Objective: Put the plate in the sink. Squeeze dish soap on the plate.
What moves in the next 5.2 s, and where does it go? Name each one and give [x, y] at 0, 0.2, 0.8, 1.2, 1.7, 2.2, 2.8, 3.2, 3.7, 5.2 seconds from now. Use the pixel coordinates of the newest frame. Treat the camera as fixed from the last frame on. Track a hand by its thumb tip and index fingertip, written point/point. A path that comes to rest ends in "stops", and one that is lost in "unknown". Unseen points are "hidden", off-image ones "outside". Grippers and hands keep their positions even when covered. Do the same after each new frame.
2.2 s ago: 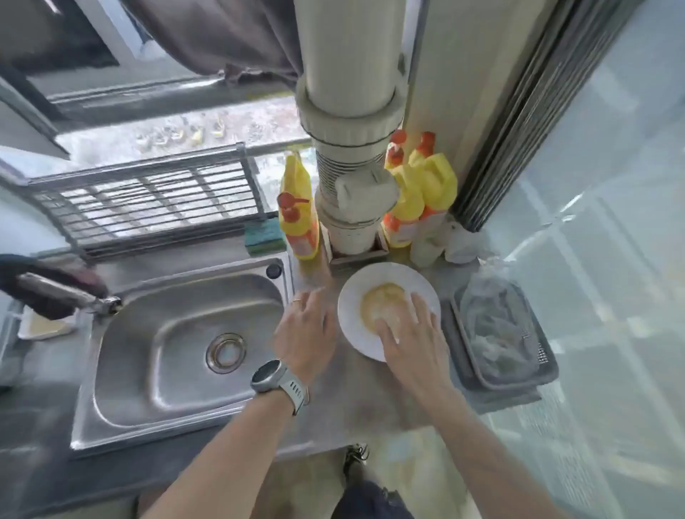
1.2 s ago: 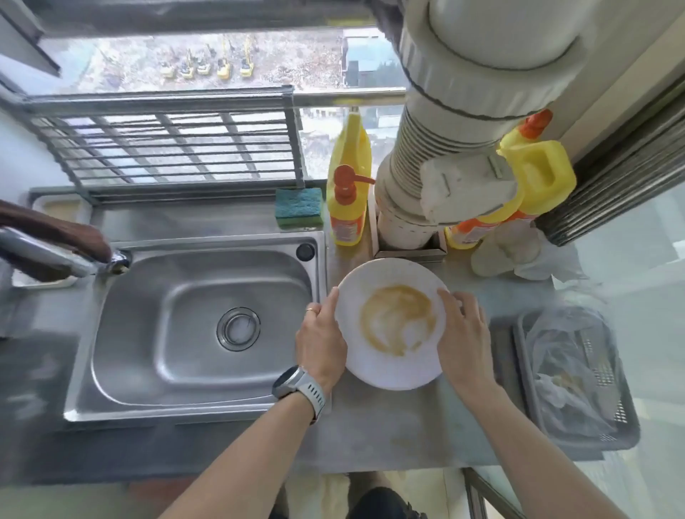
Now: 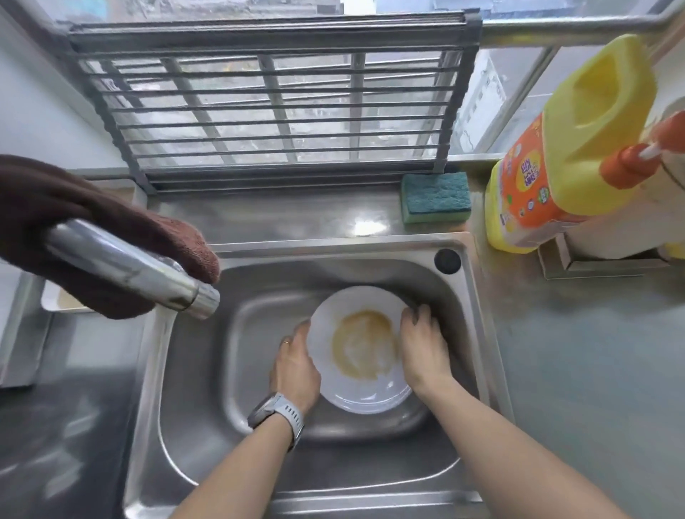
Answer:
yellow dish soap bottle with orange pump: [567, 155] [567, 155] [567, 155] [562, 165] [504, 208] [278, 394] [294, 392] [294, 388] [294, 384] [659, 292]
left hand: [302, 363]/[309, 321] [304, 368]/[307, 325] [506, 202]/[494, 196] [683, 70]/[623, 118] [669, 107]/[582, 158] [288, 382]/[267, 401] [289, 377]/[271, 399] [293, 372]/[274, 391] [299, 367]/[280, 390] outside
right hand: [424, 344]/[412, 325] [423, 351]/[413, 337] [619, 224]/[633, 214] outside outside [288, 497]/[286, 478] [309, 430]/[308, 419] [317, 421]/[316, 413] [318, 422]/[313, 412] outside

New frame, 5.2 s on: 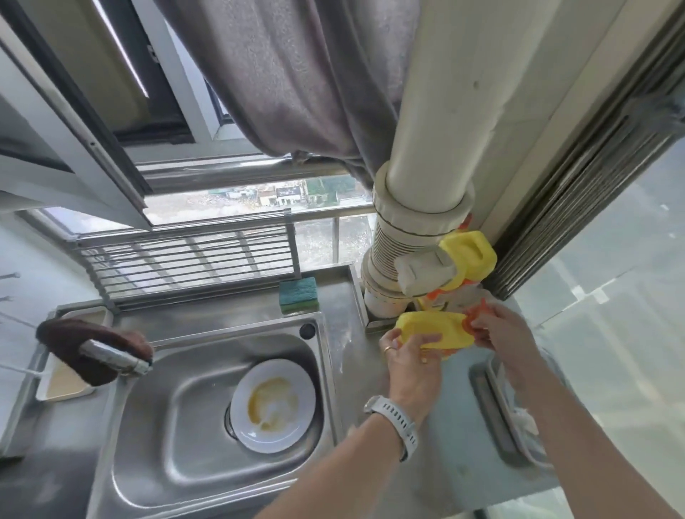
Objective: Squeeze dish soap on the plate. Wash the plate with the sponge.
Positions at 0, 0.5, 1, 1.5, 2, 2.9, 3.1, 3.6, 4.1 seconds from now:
yellow dish soap bottle with orange pump: [437, 332] [446, 349] stops
green sponge: [299, 294] [299, 294] [299, 294] [299, 295] [196, 354] [172, 366] [171, 367] [178, 377] [279, 404]
left hand: [430, 351]/[440, 338] [331, 391]/[334, 383] [191, 437]/[193, 431] [201, 419]/[202, 415] [152, 379]/[148, 377] [151, 361]/[152, 357] [140, 363]/[151, 363] [155, 368]/[152, 369] [227, 428]/[225, 438]
right hand: [475, 327]/[469, 318] [447, 354]/[460, 340] [277, 321]/[280, 304] [305, 301]/[296, 282] [182, 358]/[193, 331] [148, 371]/[170, 353] [149, 371]/[169, 353] [150, 377]/[175, 364] [263, 404]/[273, 394]

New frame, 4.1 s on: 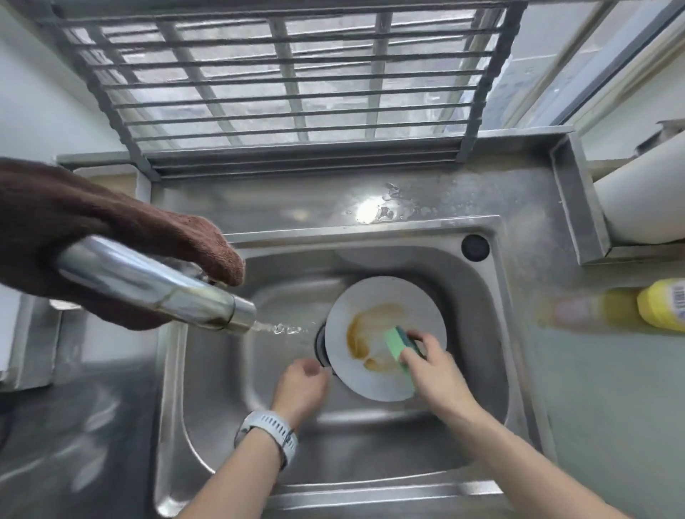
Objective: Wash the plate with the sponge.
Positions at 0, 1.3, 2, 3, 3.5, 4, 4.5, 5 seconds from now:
white plate: [385, 338] [361, 344] [358, 343] [354, 342] [352, 346] [343, 349] [349, 350] [347, 344]
green sponge: [405, 347] [327, 349] [365, 357] [364, 331] [329, 360] [344, 310] [353, 364] [313, 325]
left hand: [329, 367]/[319, 372] [313, 371]/[308, 369] [314, 372]/[311, 368] [312, 371]/[311, 370] [310, 373]/[311, 372] [299, 378]/[301, 373] [305, 379]/[300, 365] [288, 348]/[289, 353]
right hand: [398, 353]/[400, 334] [345, 372]/[328, 346] [384, 386]/[369, 356] [377, 350]/[370, 327] [332, 371]/[326, 347] [346, 330]/[344, 305] [349, 375]/[350, 345] [313, 343]/[315, 318]

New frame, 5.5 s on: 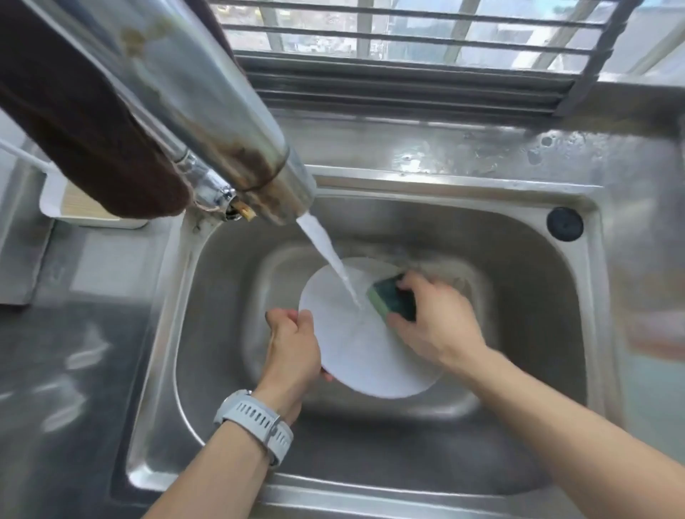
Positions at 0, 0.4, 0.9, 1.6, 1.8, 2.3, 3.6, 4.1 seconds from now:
white plate: [374, 327] [373, 330] [379, 327] [386, 329] [371, 322] [364, 333] [391, 351] [386, 346]
green sponge: [393, 300] [404, 316] [348, 326] [379, 339] [367, 278] [384, 336] [339, 310] [371, 272]
left hand: [302, 307]/[303, 318] [301, 302]/[303, 312] [305, 300]/[310, 311] [312, 298]/[317, 307] [299, 301]/[302, 314] [298, 293]/[309, 293] [302, 300]/[332, 307] [305, 296]/[321, 294]
right hand: [387, 312]/[398, 285] [398, 328]/[407, 292] [340, 330]/[341, 292] [374, 337]/[379, 305] [366, 289]/[369, 260] [377, 340]/[383, 308] [330, 315]/[333, 284] [365, 279]/[376, 249]

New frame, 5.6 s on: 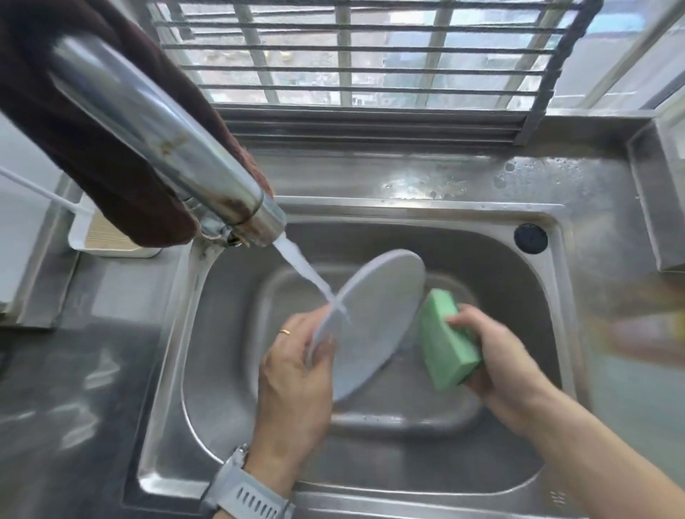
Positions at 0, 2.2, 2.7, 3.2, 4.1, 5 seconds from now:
white plate: [366, 324] [361, 316] [359, 326] [359, 352] [371, 303] [362, 326]
green sponge: [447, 339] [358, 362] [342, 321] [345, 257] [395, 364] hidden
left hand: [336, 334]/[353, 309] [302, 301]/[341, 307] [262, 296]/[341, 302] [302, 288]/[316, 345] [340, 315]/[347, 357] [309, 343]/[272, 318]
right hand: [444, 318]/[430, 312] [333, 391]/[354, 319] [327, 327]/[324, 279] [335, 253]/[342, 220] [388, 339]/[392, 320] [448, 331]/[391, 299]

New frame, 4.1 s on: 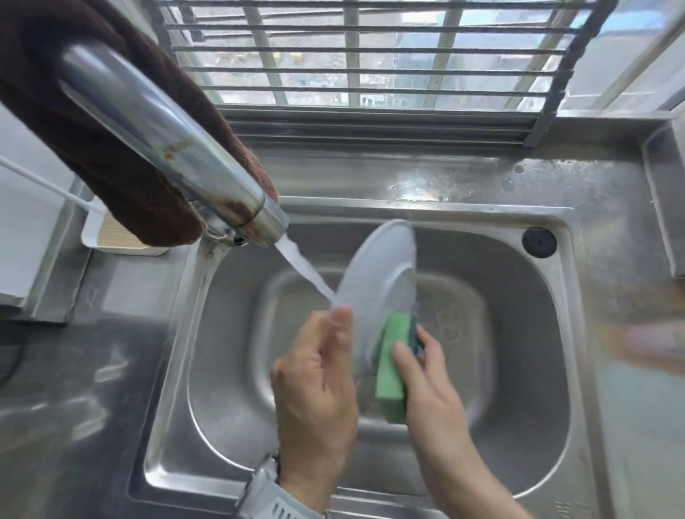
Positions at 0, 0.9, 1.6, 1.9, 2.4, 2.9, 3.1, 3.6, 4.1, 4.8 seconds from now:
white plate: [375, 305] [365, 327] [331, 334] [358, 343] [356, 336] [366, 333] [387, 313] [315, 342] [359, 310] [376, 339]
green sponge: [398, 366] hidden [458, 315] stops
left hand: [343, 315]/[350, 358] [313, 343]/[277, 317] [281, 340]/[282, 318] [271, 319]/[302, 324] [275, 302]/[305, 299] [311, 323]/[312, 317] [329, 295]/[340, 300] [276, 337]/[262, 325] [287, 300]/[295, 295] [313, 308]/[333, 304]
right hand: [391, 341]/[396, 322] [452, 335]/[395, 300] [395, 321]/[403, 292] [336, 316]/[341, 266] [338, 373]/[334, 315] [423, 307]/[419, 295] [440, 311]/[429, 286] [363, 310]/[366, 311] [417, 305]/[409, 296] [446, 357]/[407, 331]

